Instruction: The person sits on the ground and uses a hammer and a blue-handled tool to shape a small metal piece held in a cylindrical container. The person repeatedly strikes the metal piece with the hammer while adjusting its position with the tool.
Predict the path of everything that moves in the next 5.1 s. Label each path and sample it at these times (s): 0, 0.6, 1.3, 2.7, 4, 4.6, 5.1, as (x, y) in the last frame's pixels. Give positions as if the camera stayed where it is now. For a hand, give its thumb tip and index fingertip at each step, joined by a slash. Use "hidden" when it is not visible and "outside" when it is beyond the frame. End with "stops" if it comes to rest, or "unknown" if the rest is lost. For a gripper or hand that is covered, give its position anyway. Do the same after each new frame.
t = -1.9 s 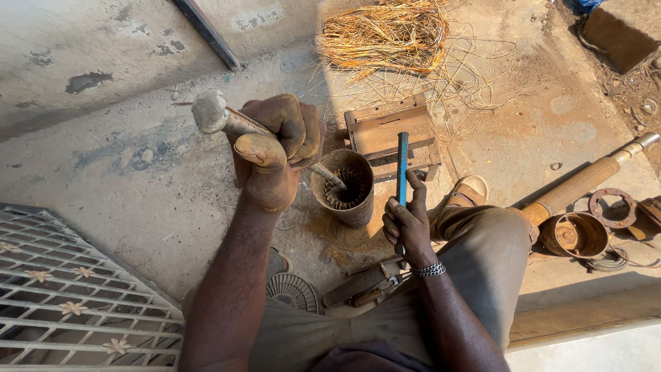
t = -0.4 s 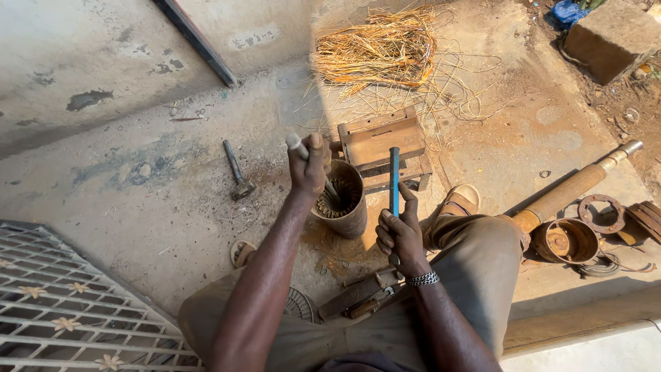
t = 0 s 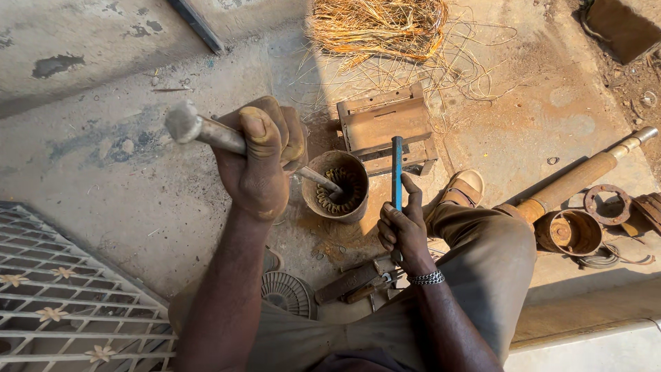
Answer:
long steel rod with mushroomed head: (263, 155) (264, 147) (285, 146) (304, 149) (390, 113) (380, 116) (375, 112)
blue flat chisel: (397, 196) (391, 196) (415, 186) (357, 209) (458, 93) (438, 109) (487, 47)
left hand: (260, 122)/(275, 157) (269, 111)/(282, 147) (306, 110)/(315, 146) (317, 114)/(320, 147) (410, 89)/(401, 108) (401, 92)/(393, 112) (395, 91)/(387, 110)
right hand: (386, 208)/(401, 175) (383, 211)/(397, 176) (406, 194)/(423, 162) (356, 234)/(353, 196) (466, 125)/(448, 56) (457, 130)/(422, 76) (450, 97)/(451, 16)

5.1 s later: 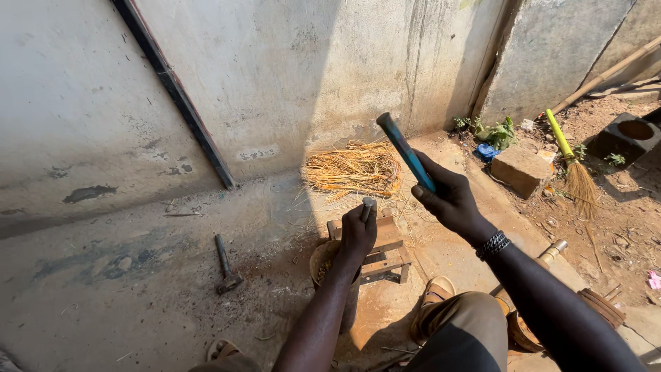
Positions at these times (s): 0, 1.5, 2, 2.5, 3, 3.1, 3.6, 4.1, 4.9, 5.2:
long steel rod with mushroomed head: (362, 218) (354, 227) (349, 226) (353, 229) (354, 233) (355, 236) (361, 235) stops
blue flat chisel: (418, 170) (381, 210) (388, 177) (425, 143) (385, 196) (381, 222) (398, 183) (444, 140) (444, 144) (409, 174)
left hand: (374, 204)/(370, 218) (369, 210)/(361, 226) (365, 213)/(358, 228) (366, 215)/(359, 232) (369, 223)/(358, 239) (369, 223)/(361, 237) (372, 224)/(368, 235) stops
right hand: (406, 194)/(399, 158) (396, 217)/(370, 188) (396, 198)/(380, 166) (406, 175)/(407, 135) (392, 207)/(383, 171) (402, 229)/(377, 203) (407, 204)/(396, 170) (410, 184)/(416, 145) (411, 187)/(413, 181) (410, 197)/(411, 186)

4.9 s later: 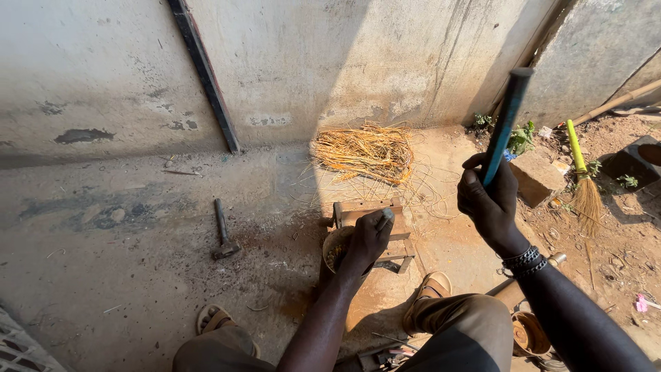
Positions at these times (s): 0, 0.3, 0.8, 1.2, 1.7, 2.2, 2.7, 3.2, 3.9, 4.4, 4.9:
long steel rod with mushroomed head: (379, 225) (380, 225) (379, 225) (382, 224) (381, 224) (380, 227) (368, 246) (362, 265) (357, 270) stops
blue flat chisel: (499, 145) (452, 171) (501, 164) (508, 165) (463, 190) (415, 225) (416, 222) (422, 274) (416, 306) (410, 302) (421, 292)
left hand: (393, 216)/(384, 227) (394, 217)/(385, 228) (393, 215)/(384, 228) (393, 216)/(383, 229) (395, 215)/(383, 231) (398, 219)/(382, 233) (389, 237)/(378, 248) (373, 256)/(361, 268) (369, 260)/(357, 273) stops
right hand: (452, 185)/(454, 179) (449, 196)/(452, 184) (454, 194)/(457, 187) (457, 188)/(463, 182) (435, 204)/(436, 195) (429, 231)/(427, 220) (433, 237)/(435, 230) (427, 255)/(408, 254) (434, 274)/(405, 305) (405, 296)/(387, 272) (426, 290)/(400, 260)

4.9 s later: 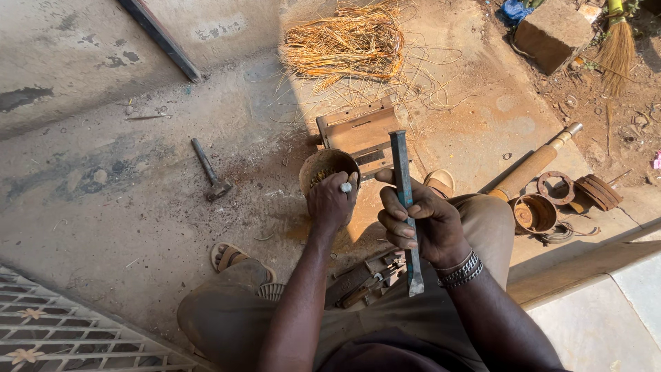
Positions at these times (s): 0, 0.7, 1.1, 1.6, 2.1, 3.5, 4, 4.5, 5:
long steel rod with mushroomed head: (344, 187) (336, 184) (335, 197) (336, 213) (333, 195) (319, 137) (309, 129) (305, 130) (298, 126)
blue flat chisel: (406, 211) (384, 197) (404, 180) (403, 165) (369, 170) (368, 171) (363, 171) stops
left hand: (356, 178)/(345, 192) (348, 173)/(340, 183) (351, 185)/(341, 195) (353, 202)/(344, 210) (354, 185)/(340, 194) (288, 78)/(290, 126) (276, 58)/(269, 113) (303, 74)/(270, 99) (302, 53)/(265, 97)
right hand: (411, 209)/(379, 178) (379, 190)/(371, 189) (398, 174)/(395, 180) (395, 184)/(394, 179) (356, 181)/(358, 166) (353, 180)/(351, 169) stops

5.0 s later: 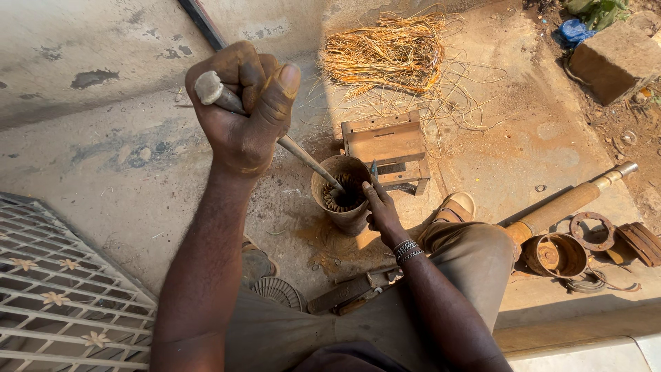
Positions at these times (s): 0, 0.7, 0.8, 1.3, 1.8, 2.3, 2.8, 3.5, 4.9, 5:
long steel rod with mushroomed head: (281, 139) (283, 144) (282, 143) (293, 149) (305, 143) (317, 157) (329, 162) (328, 165) (345, 179) (344, 183)
blue flat chisel: (375, 183) (375, 183) (375, 183) (413, 199) (356, 212) (385, 199) (411, 194) (378, 195) (392, 207) (393, 208)
left hand: (288, 73)/(253, 109) (292, 78)/(254, 114) (292, 75)/(255, 115) (323, 70)/(283, 121) (345, 59)/(303, 102) (346, 91)/(319, 123) (362, 108)/(337, 135) (355, 125)/(334, 147) (371, 170)/(362, 182) (367, 170)/(358, 184)
right hand: (366, 186)/(369, 179) (366, 186)/(370, 176) (366, 187)/(368, 177) (396, 212)/(410, 188) (365, 227)/(365, 198) (384, 219)/(390, 191) (401, 210)/(414, 186) (374, 217)/(384, 191) (391, 221)/(401, 198) (390, 222)/(401, 199)

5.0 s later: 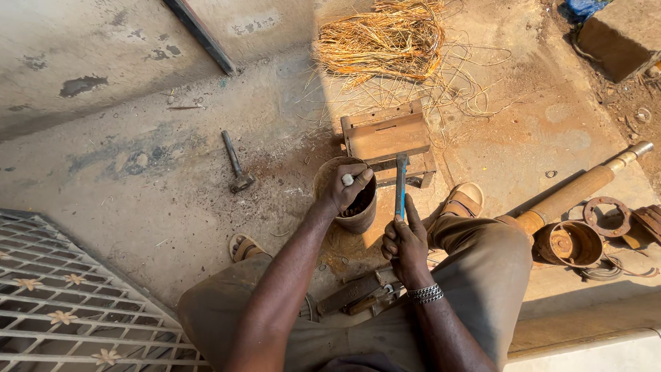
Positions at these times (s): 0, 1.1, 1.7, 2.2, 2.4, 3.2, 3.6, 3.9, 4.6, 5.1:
long steel rod with mushroomed head: (347, 182) (328, 182) (337, 170) (341, 165) (334, 173) (314, 198) (300, 159) (307, 147) (302, 145) (316, 136)
blue flat chisel: (400, 205) (382, 153) (393, 169) (383, 177) (382, 178) (350, 149) (406, 145) (424, 149) (429, 164) (358, 208)
rusty cylindrical motor housing: (349, 199) (346, 184) (350, 189) (355, 185) (350, 187) (353, 190) stops
left hand: (371, 167)/(362, 182) (340, 164)/(339, 182) (355, 152)/(349, 166) (357, 144)/(354, 160) (328, 131)/(333, 152) (301, 170)/(302, 186) (294, 131)/(299, 162) (309, 117)/(305, 149) (310, 97)/(312, 135) (340, 97)/(334, 134)
right hand: (398, 220)/(408, 195) (361, 204)/(374, 185) (347, 208)/(368, 201) (341, 214)/(357, 210) (355, 199)/(357, 197) (338, 203)/(341, 192) (383, 176)/(390, 144) (403, 174)/(411, 145) (409, 178)/(436, 149) (354, 234)/(361, 199)

